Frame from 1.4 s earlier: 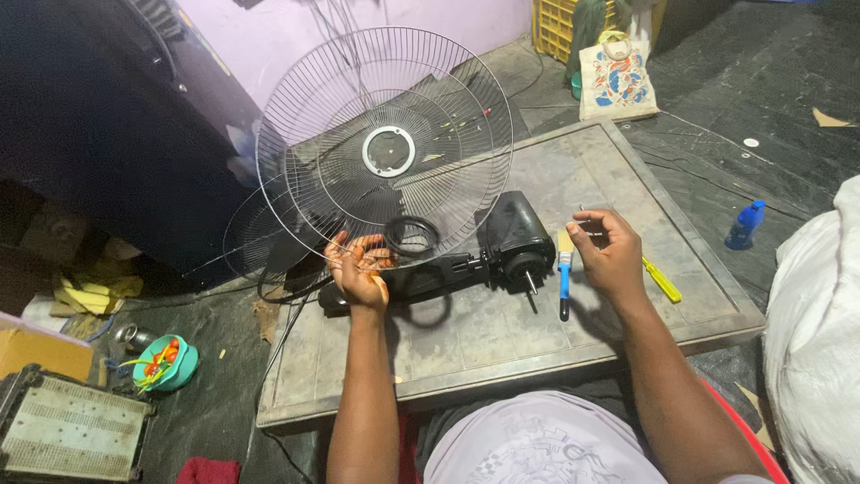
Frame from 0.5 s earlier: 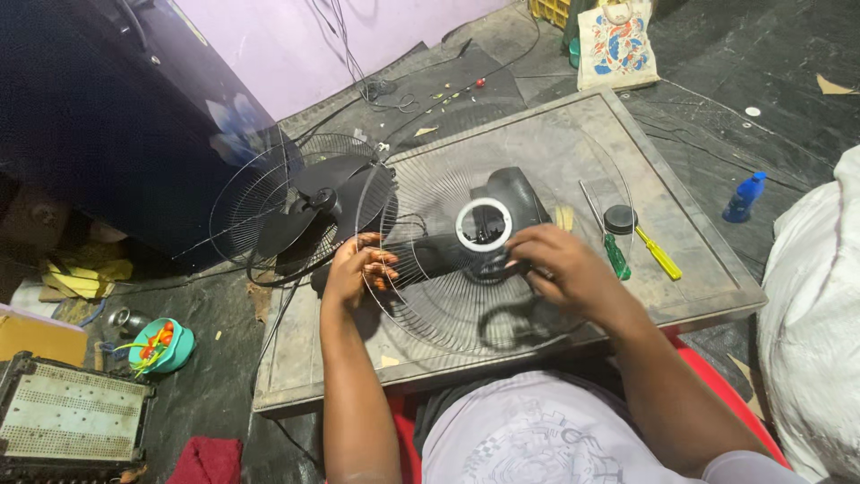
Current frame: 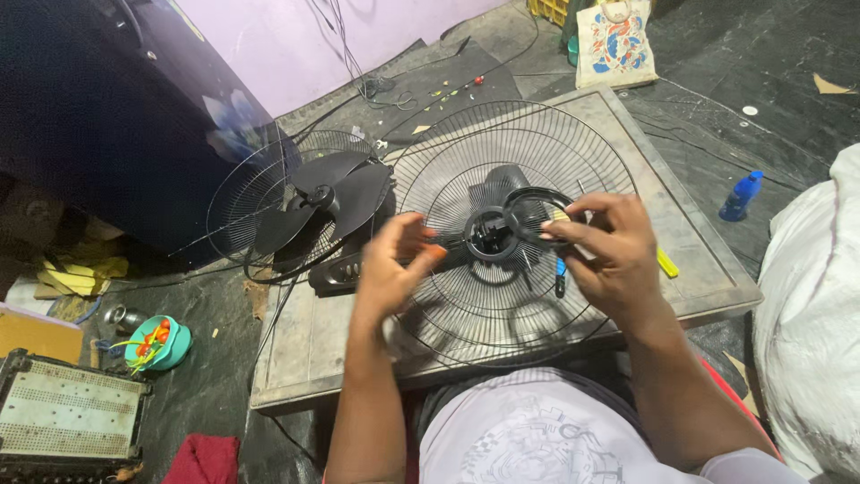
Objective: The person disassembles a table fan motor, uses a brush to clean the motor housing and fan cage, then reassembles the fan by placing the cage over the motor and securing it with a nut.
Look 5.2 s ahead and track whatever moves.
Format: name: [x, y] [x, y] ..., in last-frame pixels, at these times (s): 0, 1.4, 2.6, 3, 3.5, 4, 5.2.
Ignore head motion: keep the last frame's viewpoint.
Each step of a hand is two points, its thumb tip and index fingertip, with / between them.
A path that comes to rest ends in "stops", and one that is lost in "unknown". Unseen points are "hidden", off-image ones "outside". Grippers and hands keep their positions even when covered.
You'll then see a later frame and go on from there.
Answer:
black plastic ring nut: [540, 216] [389, 203] [418, 247] [408, 242] [416, 239] [447, 247] [439, 250]
blue-handled paintbrush: [560, 263] [551, 248] [426, 243] [430, 253] [454, 313] [473, 326] [416, 284]
left hand: [436, 254]/[422, 220] [355, 203]/[382, 191] [391, 233]/[435, 217] [373, 234]/[420, 207] [378, 245]/[424, 202] [403, 234]/[457, 215] [391, 229]/[447, 211]
right hand: [564, 244]/[550, 228] [581, 238]/[571, 222] [461, 251]/[466, 234] [469, 246]/[468, 233] [479, 292]/[462, 283] [498, 306]/[484, 291] [477, 254]/[459, 232]

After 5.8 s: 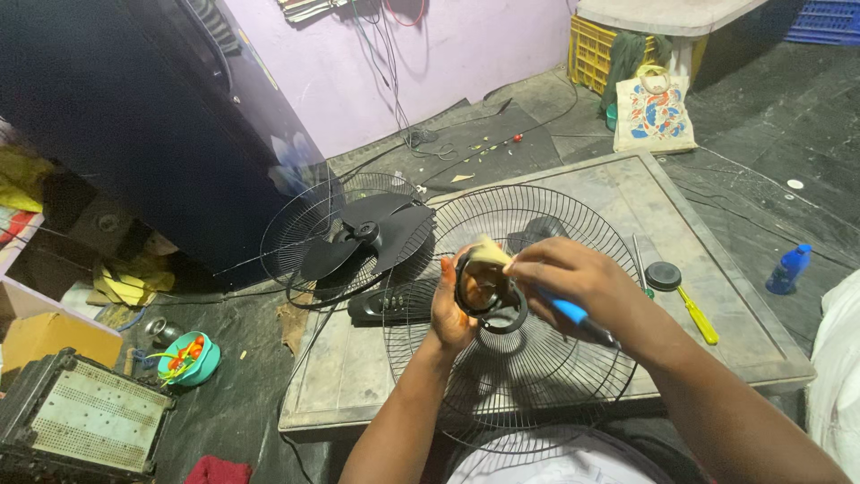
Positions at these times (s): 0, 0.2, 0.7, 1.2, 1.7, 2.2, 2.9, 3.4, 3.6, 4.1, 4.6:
black plastic ring nut: [481, 282] [471, 275] [480, 279] [472, 278] [490, 288] [489, 282] [495, 284] [499, 290] [502, 292] [498, 293] [486, 281]
blue-handled paintbrush: [554, 298] [554, 301] [568, 297] [560, 304] [552, 336] [565, 277] [564, 351] [571, 315] [570, 344] [560, 356] [725, 239]
left hand: [439, 260]/[488, 245] [428, 258]/[479, 243] [440, 256]/[488, 243] [430, 268]/[482, 244] [453, 260]/[507, 259] [451, 263]/[501, 252] [449, 257]/[513, 259] [467, 259]/[519, 264] [474, 267]/[519, 269] [476, 264]/[515, 270] [515, 297]/[481, 247]
right hand: [527, 300]/[510, 273] [528, 312]/[517, 296] [535, 290]/[519, 265] [529, 313]/[520, 305] [525, 334]/[505, 315] [537, 285]/[534, 272] [533, 370]/[532, 353] [534, 316]/[539, 298] [528, 358]/[533, 340] [551, 365]/[543, 344] [702, 253]/[725, 260]

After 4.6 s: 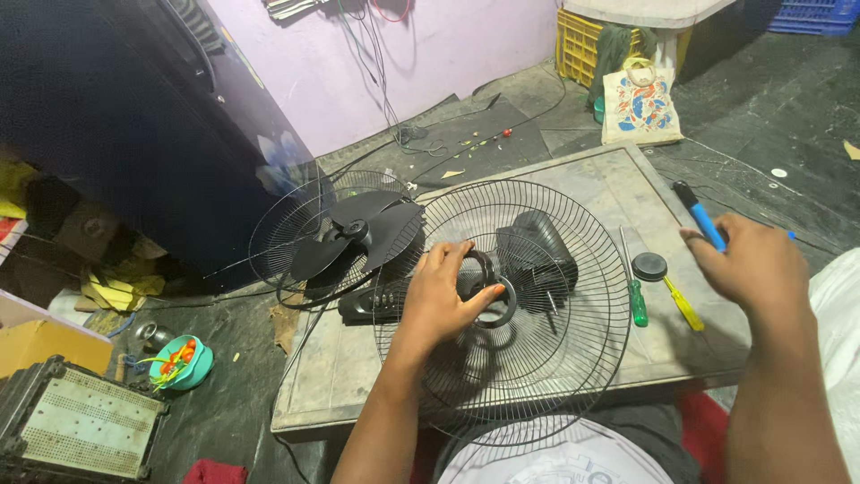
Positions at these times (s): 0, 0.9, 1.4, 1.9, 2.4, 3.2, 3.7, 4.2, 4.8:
black wire rear fan cage: [499, 307] [499, 307] [505, 303] [601, 156] [580, 210] [580, 207] [565, 220] [550, 246] [523, 228]
black plastic ring nut: [473, 276] [476, 267] [361, 249] [330, 249] [403, 261] [506, 343] stops
blue-handled paintbrush: [707, 226] [713, 264] [716, 285] [716, 285] [716, 285] [716, 285] hidden hidden hidden
black fan motor with stand column: [494, 280] [494, 280] [494, 280] [494, 280] [494, 280] [494, 280] [518, 279] [503, 278] [497, 271]
left hand: [501, 291]/[467, 242] [495, 299]/[468, 227] [377, 257]/[343, 213] [332, 243]/[320, 218] [392, 242]/[409, 232] [530, 361]/[516, 309] [513, 297]/[501, 261] [509, 288]/[500, 268] [504, 272]/[504, 248]
right hand: [686, 240]/[709, 247] [606, 245]/[628, 218] [609, 252]/[592, 234] [753, 190]/[730, 177] [753, 194]/[720, 174] [744, 193]/[714, 186] [741, 196]/[698, 187] [707, 205]/[669, 198] [669, 205]/[643, 200]

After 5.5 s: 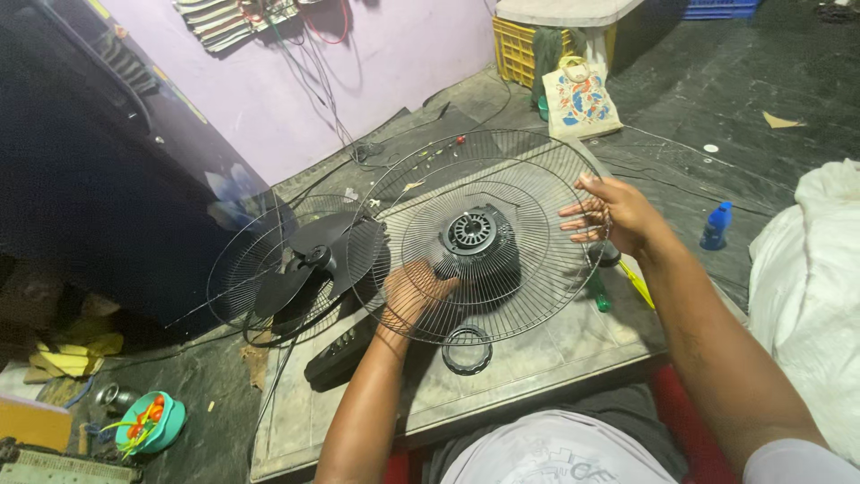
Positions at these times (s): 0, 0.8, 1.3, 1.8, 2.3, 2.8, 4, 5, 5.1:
black plastic ring nut: [466, 350] [466, 350] [466, 350] [466, 350] [466, 350] [466, 350] [458, 362] [459, 237] [460, 237]
black fan motor with stand column: [445, 276] [442, 285] [440, 285] [439, 286] [440, 286] [440, 285] [440, 288] [430, 284] [430, 284]
left hand: [462, 283]/[428, 276] [438, 319]/[395, 302] [435, 320]/[394, 302] [435, 319]/[397, 308] [437, 321]/[393, 300] [435, 315]/[394, 303] stops
right hand: [586, 178]/[577, 188] [582, 165]/[578, 174] [591, 180]/[585, 191] [589, 210]/[589, 212] [617, 191]/[605, 199] [597, 201]/[596, 208] [447, 395]/[441, 351] [491, 256]/[438, 230] [493, 255]/[442, 232]

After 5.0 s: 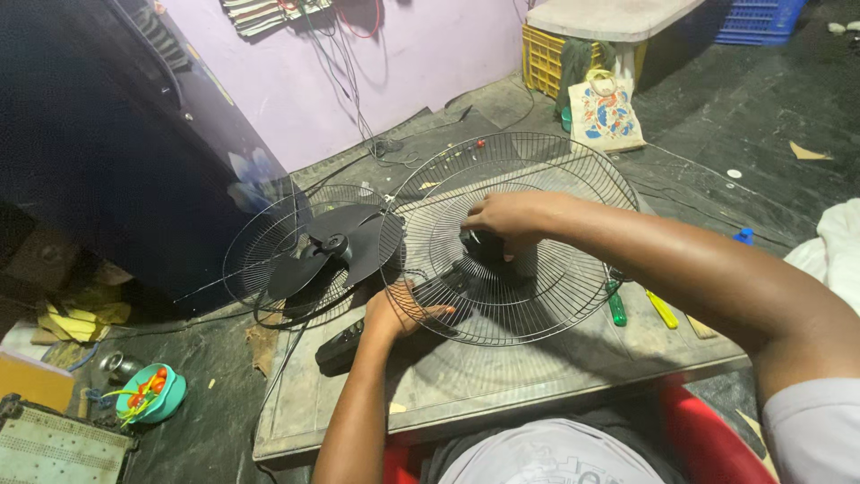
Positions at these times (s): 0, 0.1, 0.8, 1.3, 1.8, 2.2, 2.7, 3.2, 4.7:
right hand: [515, 259]/[464, 228] [517, 258]/[467, 231] [522, 261]/[463, 228] [526, 260]/[464, 243] [473, 256]/[507, 230] [515, 267]/[462, 234] [483, 268]/[479, 213] [469, 254]/[507, 221] [511, 267]/[462, 219]

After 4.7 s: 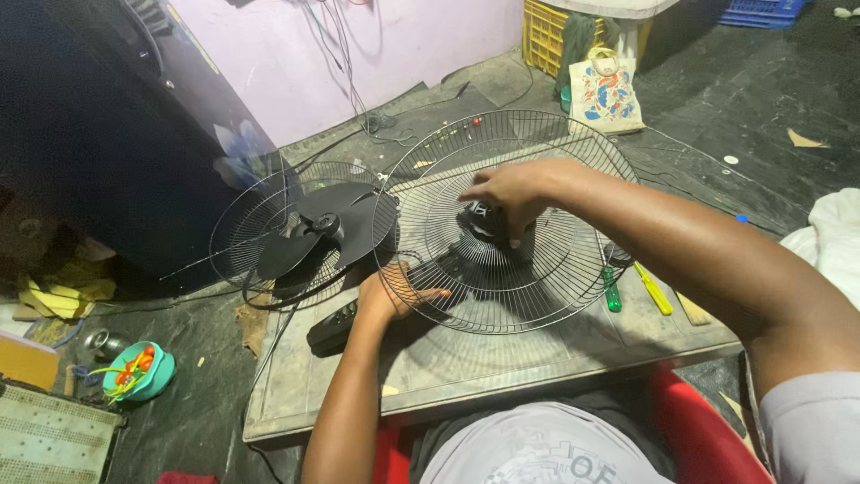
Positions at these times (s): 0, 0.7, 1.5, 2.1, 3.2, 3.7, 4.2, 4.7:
right hand: [513, 249]/[462, 198] [517, 243]/[461, 208] [485, 246]/[492, 211] [491, 248]/[467, 208] [474, 238]/[476, 207] [516, 247]/[473, 176] [496, 249]/[492, 197] [482, 246]/[494, 197]

